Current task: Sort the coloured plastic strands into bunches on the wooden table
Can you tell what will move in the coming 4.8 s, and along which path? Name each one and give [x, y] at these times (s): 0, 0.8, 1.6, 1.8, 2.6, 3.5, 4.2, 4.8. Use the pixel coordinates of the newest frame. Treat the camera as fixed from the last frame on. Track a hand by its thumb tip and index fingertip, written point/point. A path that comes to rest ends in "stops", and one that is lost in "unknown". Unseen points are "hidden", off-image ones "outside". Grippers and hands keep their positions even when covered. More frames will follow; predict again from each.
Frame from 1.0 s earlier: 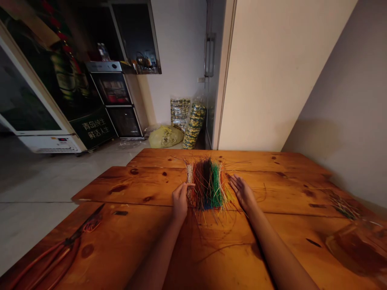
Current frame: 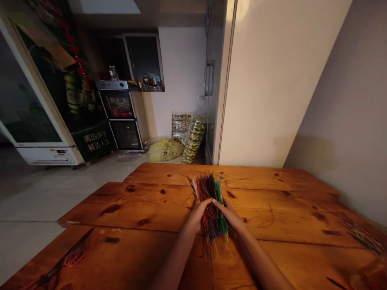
bundle of colour-sorted plastic strands: [211, 206] [208, 208] [208, 208] [208, 209] [205, 208] [200, 213] stops
bunch of black plastic strands: [210, 190] [207, 198] [207, 192] [207, 192] [206, 197] [206, 197] [204, 196] [203, 195]
right hand: [215, 200]/[213, 195] [225, 199]/[223, 201] [221, 194]/[217, 197] [216, 200]/[214, 203] [229, 200]/[226, 198] [204, 217]/[205, 203] [203, 199]/[207, 194] [202, 199]/[205, 194]

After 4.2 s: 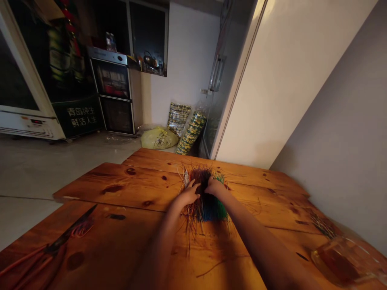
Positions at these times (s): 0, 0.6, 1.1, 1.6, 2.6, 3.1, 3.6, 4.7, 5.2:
bunch of black plastic strands: [205, 185] [204, 185] [218, 183] [219, 182] [220, 186] [218, 187] [217, 186] [217, 187] [213, 184]
left hand: [199, 196]/[200, 185] [198, 196]/[200, 184] [198, 191]/[199, 183] [210, 197]/[209, 189] [212, 197]/[216, 187] [217, 206]/[215, 192] [217, 208]/[218, 193] [222, 212]/[218, 196] [222, 215]/[217, 198]
right hand: [204, 187]/[207, 184] [203, 188]/[206, 184] [216, 183]/[215, 184] [219, 185]/[217, 177] [218, 192]/[216, 182] [220, 194]/[218, 182] [219, 193]/[218, 182] [220, 193]/[218, 183] [215, 195]/[215, 183]

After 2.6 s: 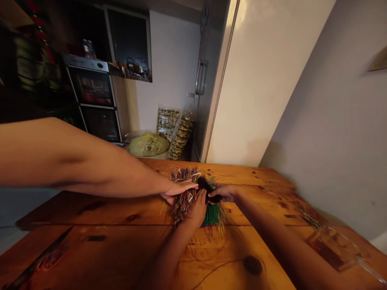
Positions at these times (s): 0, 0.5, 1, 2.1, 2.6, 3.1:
left hand: [202, 203]/[205, 191] [206, 212]/[205, 197] [206, 213]/[207, 197] [212, 218]/[207, 201] [212, 221]/[206, 203] [209, 222]/[205, 204]

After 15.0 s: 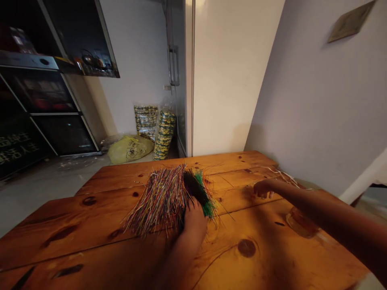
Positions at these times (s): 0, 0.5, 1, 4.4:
left hand: [205, 216]/[197, 200] [205, 216]/[197, 200] [206, 216]/[197, 200] [155, 153]/[150, 152]

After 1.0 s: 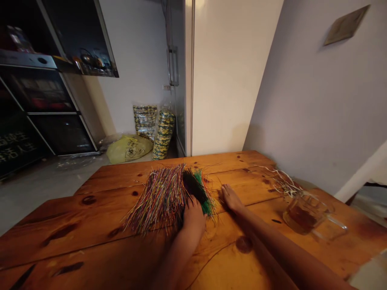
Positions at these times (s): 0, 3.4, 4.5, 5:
left hand: [204, 214]/[195, 198] [154, 153]/[149, 152] [180, 181]/[176, 180] unknown
right hand: [219, 188]/[220, 186] [224, 194]/[220, 198] stops

